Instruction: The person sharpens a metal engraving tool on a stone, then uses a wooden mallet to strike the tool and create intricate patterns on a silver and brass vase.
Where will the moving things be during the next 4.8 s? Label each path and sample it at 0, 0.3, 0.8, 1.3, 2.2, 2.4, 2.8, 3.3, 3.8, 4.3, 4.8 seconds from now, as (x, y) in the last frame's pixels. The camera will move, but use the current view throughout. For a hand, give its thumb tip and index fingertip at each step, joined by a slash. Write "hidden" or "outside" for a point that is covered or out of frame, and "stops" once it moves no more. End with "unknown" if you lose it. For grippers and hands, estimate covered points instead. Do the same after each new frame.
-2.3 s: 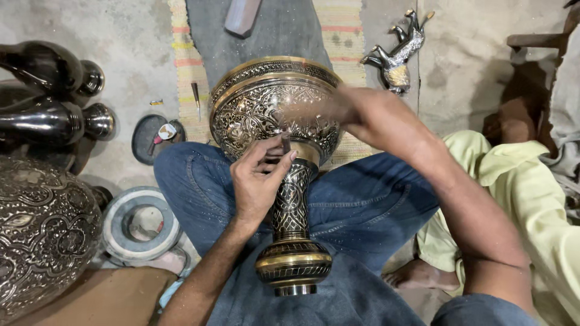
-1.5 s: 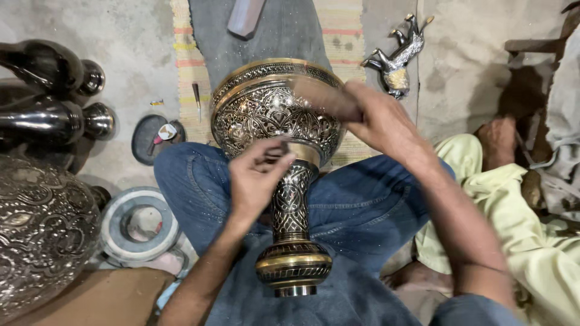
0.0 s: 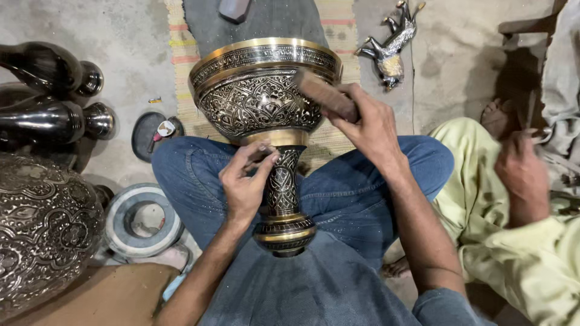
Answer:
wooden mallet stick: (340, 103) (332, 113) (336, 108) (340, 109) (346, 117) (343, 120) (332, 118) (338, 124) (333, 115) (333, 123) (338, 123)
small metal engraving chisel: (265, 151) (275, 145) (276, 142) hidden hidden hidden hidden hidden (279, 142) stops
left hand: (275, 155)/(266, 139) (283, 151)/(275, 135) (282, 149)/(272, 134) (285, 152)/(275, 137) (283, 153)/(275, 135) (282, 153)/(275, 135) (282, 153)/(274, 138) (282, 153)/(276, 136) stops
right hand: (330, 116)/(339, 91) (333, 123)/(329, 95) (334, 122)/(323, 91) (338, 121)/(326, 92) (339, 125)/(337, 99) (341, 124)/(339, 102) (339, 125)/(334, 104) (340, 134)/(333, 111) (338, 134)/(337, 110) (336, 131)/(338, 108) (339, 132)/(334, 107)

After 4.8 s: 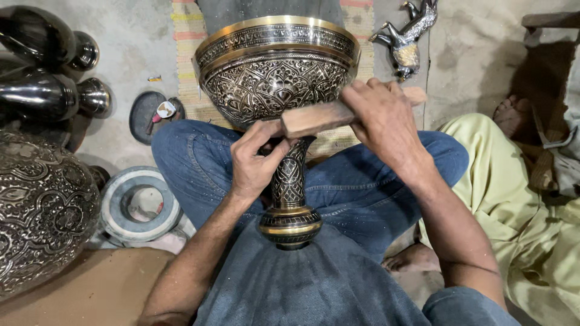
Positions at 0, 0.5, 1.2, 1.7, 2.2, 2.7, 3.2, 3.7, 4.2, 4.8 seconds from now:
wooden mallet stick: (351, 110) (344, 102) (344, 97) (341, 108) (339, 104) (340, 106) (345, 102) (348, 99) (341, 95) (350, 102)
small metal engraving chisel: (287, 127) (287, 127) (286, 126) (270, 137) (274, 137) (278, 136) (279, 134) (281, 133) (280, 128) hidden
left hand: (290, 140)/(286, 119) (291, 140)/(285, 119) (290, 141)/(285, 119) (282, 146)/(271, 129) (284, 144)/(276, 126) (281, 142)/(274, 125) (287, 143)/(278, 128) (288, 142)/(277, 126) stops
right hand: (351, 120)/(348, 93) (347, 118)/(352, 93) (349, 121)/(347, 96) (345, 118)/(338, 90) (337, 117)/(328, 87) (339, 117)/(328, 86) (343, 109)/(337, 85) (346, 107)/(347, 90) (346, 114)/(345, 89) (351, 108)/(346, 85)

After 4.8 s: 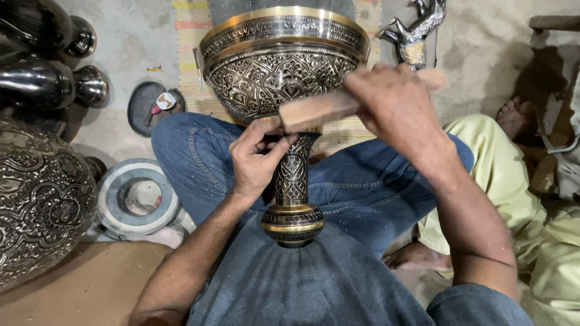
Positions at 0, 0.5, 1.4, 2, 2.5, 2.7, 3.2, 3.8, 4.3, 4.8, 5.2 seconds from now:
wooden mallet stick: (359, 100) (358, 104) (350, 97) (364, 106) (352, 97) (351, 97) (361, 112) (351, 104) (364, 106) (366, 104) (368, 95)
right hand: (359, 106)/(356, 82) (358, 100)/(361, 83) (358, 95)/(363, 78) (364, 112)/(361, 88) (362, 116)/(361, 92) (364, 117)/(363, 94) (361, 122)/(358, 97) (359, 119)/(359, 90) (358, 112)/(362, 87) (365, 107)/(362, 91) (364, 104)/(361, 78)

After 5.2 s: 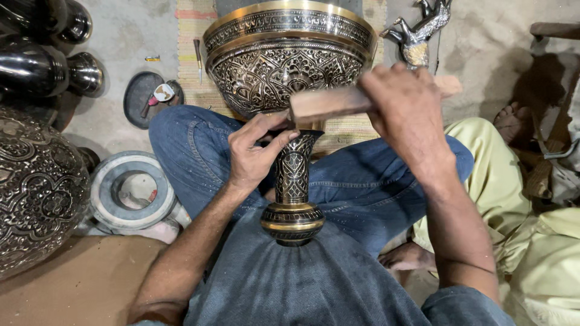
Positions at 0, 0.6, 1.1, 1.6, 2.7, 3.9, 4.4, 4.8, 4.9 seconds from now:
wooden mallet stick: (372, 97) (354, 94) (364, 112) (355, 97) (361, 112) (358, 86) (362, 105) (364, 87) (392, 60)
right hand: (366, 106)/(365, 79) (364, 115)/(363, 94) (364, 120)/(364, 98) (362, 121)/(364, 94) (360, 122)/(364, 94) (361, 103)/(363, 80) (358, 109)/(359, 85) (363, 106)/(362, 84) (359, 100)/(363, 83)

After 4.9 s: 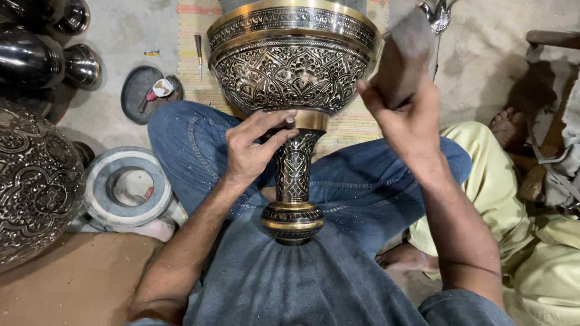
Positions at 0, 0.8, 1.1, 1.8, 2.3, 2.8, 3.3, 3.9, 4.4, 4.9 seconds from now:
wooden mallet stick: (402, 62) (380, 98) (379, 99) (366, 104) (355, 100) (366, 109) (360, 96) (369, 87) (373, 95) (366, 100)
right hand: (366, 101)/(372, 84) (374, 100)/(374, 83) (370, 105)/(370, 82) (367, 109)/(368, 87) (370, 115)/(364, 89) (368, 116)/(362, 90) (361, 104)/(356, 76) (361, 89)/(369, 67) (361, 95)/(365, 77) (369, 107)/(361, 85)

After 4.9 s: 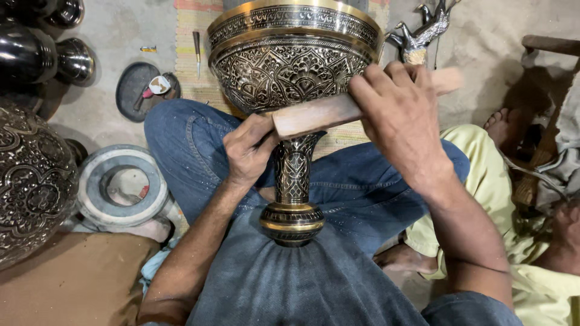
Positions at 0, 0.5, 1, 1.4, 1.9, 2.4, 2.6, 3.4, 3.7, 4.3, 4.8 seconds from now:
wooden mallet stick: (367, 102) (353, 103) (365, 106) (358, 95) (348, 72) (346, 57) (354, 57) (330, 68) (348, 74) (340, 77) (355, 79)
small metal engraving chisel: hidden hidden hidden (252, 118) (277, 124) (278, 123) (278, 122) (280, 120) hidden hidden hidden
left hand: (281, 128)/(278, 115) (282, 132)/(278, 117) (281, 132)/(280, 121) (266, 124)/(257, 110) (279, 128)/(269, 121) (278, 130)/(270, 120) (279, 129)/(271, 119) (281, 128)/(273, 116) (280, 126)/(272, 117) (278, 125)/(272, 116) (272, 125)/(271, 118)
right hand: (370, 110)/(363, 87) (369, 107)/(360, 87) (367, 103)/(359, 90) (363, 107)/(361, 76) (339, 74)/(331, 53) (339, 68)/(322, 50) (341, 64)/(325, 50) (343, 84)/(335, 58) (340, 77)/(335, 57) (344, 79)/(333, 61) (343, 86)/(334, 64)

